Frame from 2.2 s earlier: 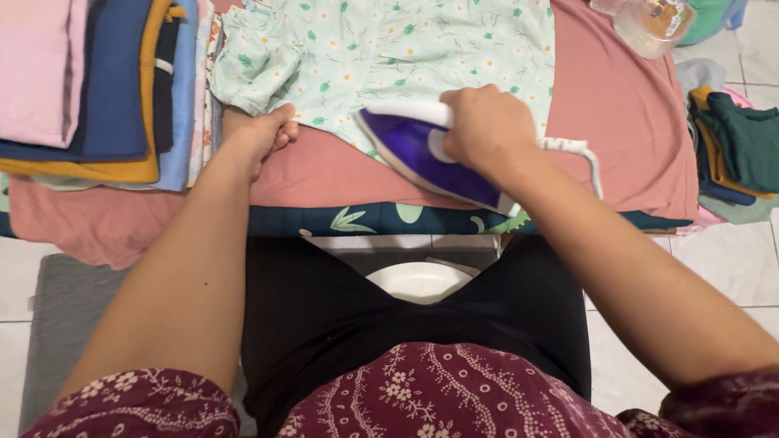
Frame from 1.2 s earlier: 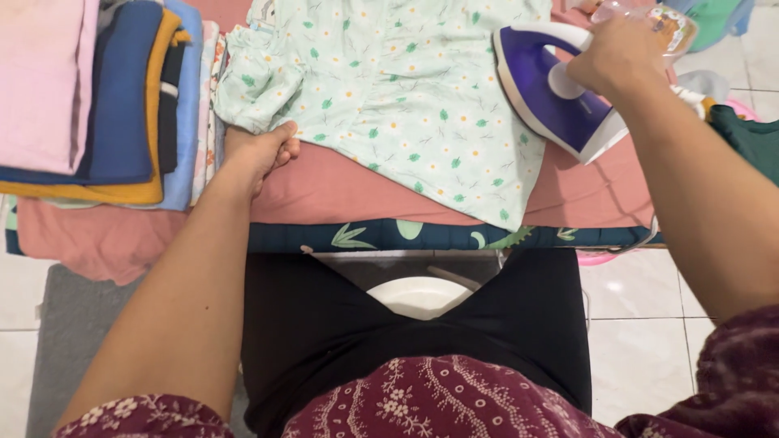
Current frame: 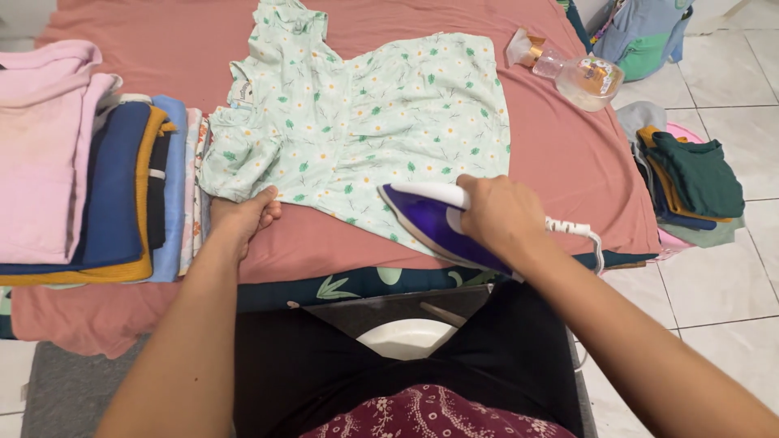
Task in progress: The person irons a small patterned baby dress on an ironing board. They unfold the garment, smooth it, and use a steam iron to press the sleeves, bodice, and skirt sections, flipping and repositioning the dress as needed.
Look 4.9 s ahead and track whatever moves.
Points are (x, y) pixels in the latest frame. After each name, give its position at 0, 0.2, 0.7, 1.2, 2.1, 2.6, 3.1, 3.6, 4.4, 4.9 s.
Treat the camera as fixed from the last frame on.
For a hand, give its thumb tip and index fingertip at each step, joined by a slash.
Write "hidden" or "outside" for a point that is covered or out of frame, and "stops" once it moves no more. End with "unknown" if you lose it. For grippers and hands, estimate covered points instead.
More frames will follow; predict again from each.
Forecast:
purple and white steam iron: (453, 225) (463, 200) (464, 161) (541, 159) (594, 153) (594, 153) (594, 153) (594, 153) (589, 150) (539, 177)
mint green floral baby dress: (363, 131) (360, 131) (356, 133) (360, 139) (367, 140) (363, 141) (367, 183) (368, 202) stops
left hand: (274, 190)/(270, 194) (275, 190)/(271, 195) (272, 192)/(269, 196) (274, 191)/(271, 197) (277, 182)/(269, 189) (276, 179)/(268, 183) (283, 252)/(272, 247) (317, 285)/(296, 316) (287, 169)/(271, 161) (272, 143)/(233, 129)
right hand: (458, 212)/(461, 192) (476, 185)/(474, 168) (475, 144)/(474, 121) (550, 144)/(565, 127) (508, 196)/(529, 191) (486, 209)/(493, 215) (518, 250)/(527, 261) (586, 194)/(598, 182) (582, 131)/(615, 123) (539, 153)/(555, 142)

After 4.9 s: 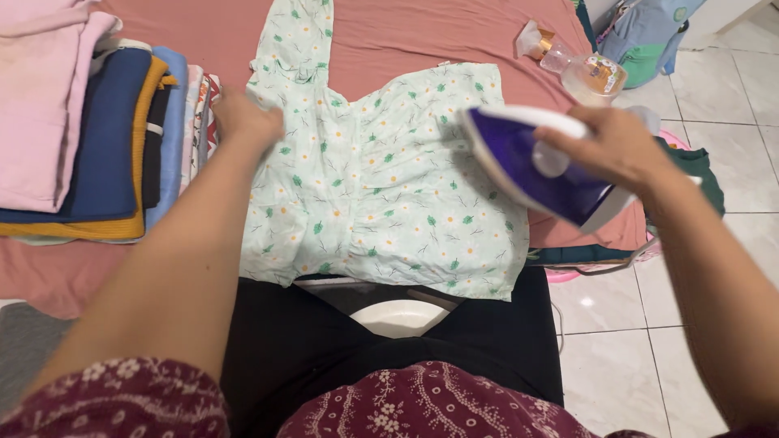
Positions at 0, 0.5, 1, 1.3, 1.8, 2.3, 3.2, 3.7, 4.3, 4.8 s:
purple and white steam iron: (548, 164) (475, 211) (460, 192) (437, 167) (409, 128) (403, 160) (395, 139) (474, 105) (482, 127) (503, 145)
mint green floral baby dress: (375, 183) (369, 175) (366, 177) (363, 179) (364, 187) (361, 190) (361, 189) (364, 185) (368, 179) (369, 177)
left hand: (278, 113)/(237, 96) (244, 90)/(227, 91) (322, 128)/(298, 88) (322, 144)/(291, 101) (337, 155)/(292, 104) (327, 131)/(294, 103) (328, 138)/(294, 102) unknown
right hand: (546, 144)/(561, 135) (465, 197)/(484, 184) (454, 181)/(473, 170) (425, 145)/(453, 137) (390, 95)/(422, 89) (385, 144)/(406, 129) (378, 115)/(408, 104) (459, 74)/(493, 70) (473, 95)/(500, 108) (497, 115)/(528, 113)

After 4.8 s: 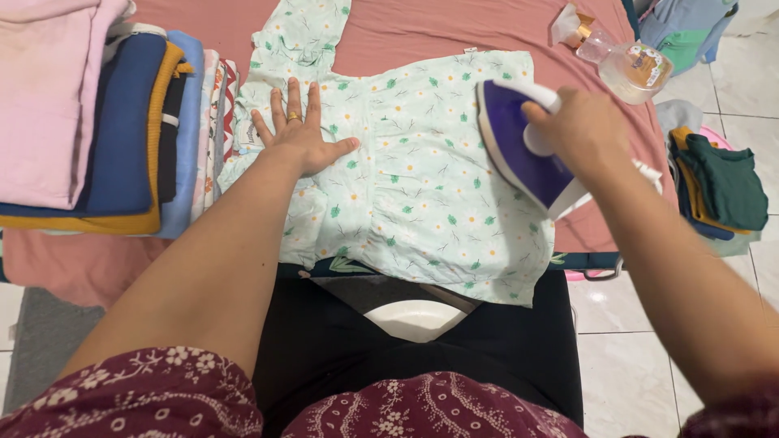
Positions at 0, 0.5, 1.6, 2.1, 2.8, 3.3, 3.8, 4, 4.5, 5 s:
purple and white steam iron: (533, 146) (557, 108) (551, 202) (479, 170) (497, 187) (550, 158) (553, 102) (554, 103) (567, 175) (527, 175)
right hand: (525, 112)/(559, 110) (554, 67)/(576, 78) (534, 170)/(554, 164) (459, 145)/(477, 127) (480, 156)/(507, 146) (544, 121)/(574, 122) (554, 59)/(567, 57) (555, 63)/(567, 63) (562, 137)/(584, 162) (504, 140)/(526, 142)

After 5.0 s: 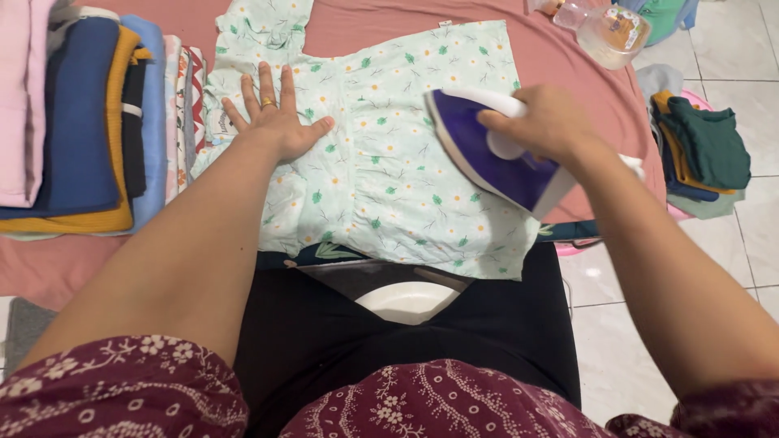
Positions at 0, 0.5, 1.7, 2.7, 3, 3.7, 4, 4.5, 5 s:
purple and white steam iron: (502, 151) (401, 111) (562, 102) (608, 127) stops
mint green floral baby dress: (365, 148) (365, 156) (367, 156) (359, 159) (359, 159) (353, 162) (355, 154) (354, 144) (360, 115)
left hand: (332, 125)/(283, 69) (334, 127)/(287, 69) (335, 129)/(289, 71) (274, 271)/(265, 220) (254, 245)/(247, 226) (248, 229)/(224, 192) (211, 176)/(226, 161) (199, 142)/(219, 132) (197, 85)/(226, 76)
right hand: (483, 122)/(506, 123) (384, 81)/(420, 74) (559, 60)/(589, 80) (584, 80)/(638, 41) (392, 233)/(402, 199) (346, 255)/(354, 214) (391, 221)/(394, 200) (411, 231)/(420, 197) (513, 145)/(523, 131)

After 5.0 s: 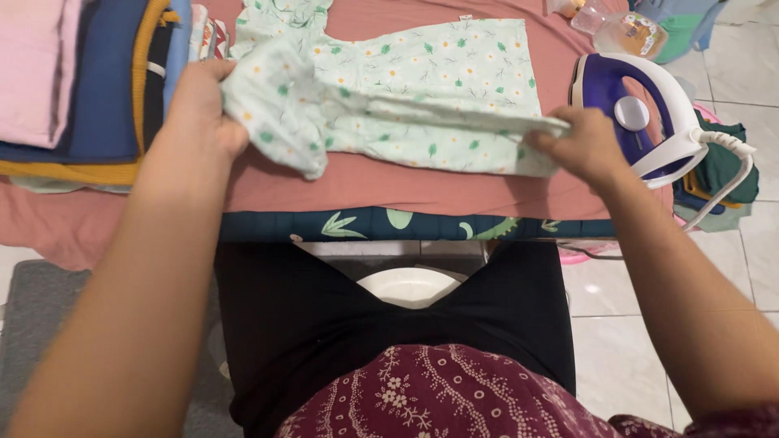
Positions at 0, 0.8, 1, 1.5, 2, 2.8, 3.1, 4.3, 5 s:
purple and white steam iron: (633, 119) (633, 119) (633, 119) (633, 119) (633, 119) (633, 119) (633, 119) (525, 109) (395, 157)
mint green floral baby dress: (383, 100) (377, 90) (376, 93) (383, 106) (382, 132) (385, 134) (388, 132) (378, 129) (374, 124)
left hand: (232, 56)/(258, 50) (247, 125)/(212, 107) (247, 120)/(223, 110) (233, 141)/(212, 112) (262, 188)/(227, 173) (275, 151)/(229, 145) (263, 149)/(247, 144) (270, 123)/(239, 125) (232, 191)/(212, 169)
right hand: (531, 139)/(541, 126) (512, 139)/(550, 142) (510, 145)/(543, 131) (555, 152)/(574, 134) (541, 160)/(562, 141) (514, 101)/(509, 90) (518, 96)/(515, 77) (522, 71)/(548, 77) (367, 139)/(395, 117)

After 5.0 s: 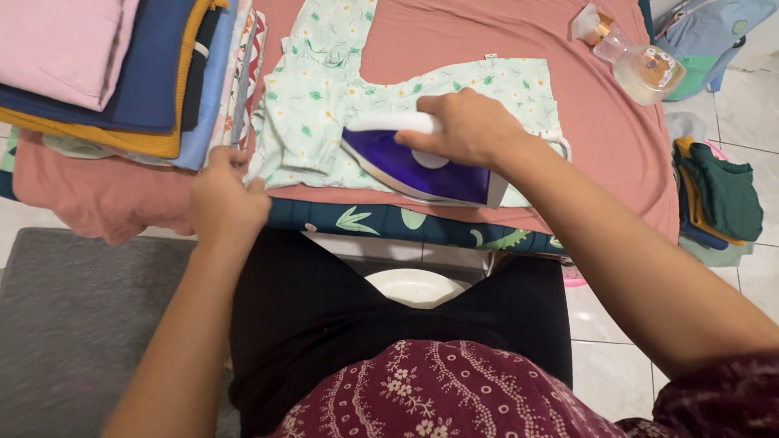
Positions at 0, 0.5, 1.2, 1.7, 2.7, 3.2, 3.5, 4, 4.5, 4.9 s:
purple and white steam iron: (426, 161) (368, 171) (469, 173) (470, 137) (567, 129) (572, 142) (585, 186) (592, 192) (493, 184) (505, 178)
left hand: (257, 180)/(240, 156) (233, 172)/(233, 178) (252, 181)/(237, 189) (257, 185)/(240, 190) (261, 178)/(242, 188) (262, 178)/(243, 189) (261, 179)/(241, 188) (249, 181)/(238, 187) (244, 188)/(234, 191) (242, 191)/(236, 186)
right hand: (399, 141)/(425, 123) (338, 164)/(360, 135) (454, 151)/(486, 140) (457, 106)/(492, 99) (561, 91)/(595, 94) (566, 99)/(592, 123) (584, 150)/(610, 155) (584, 162)/(603, 167) (483, 167)/(503, 156) (495, 148)/(527, 142)

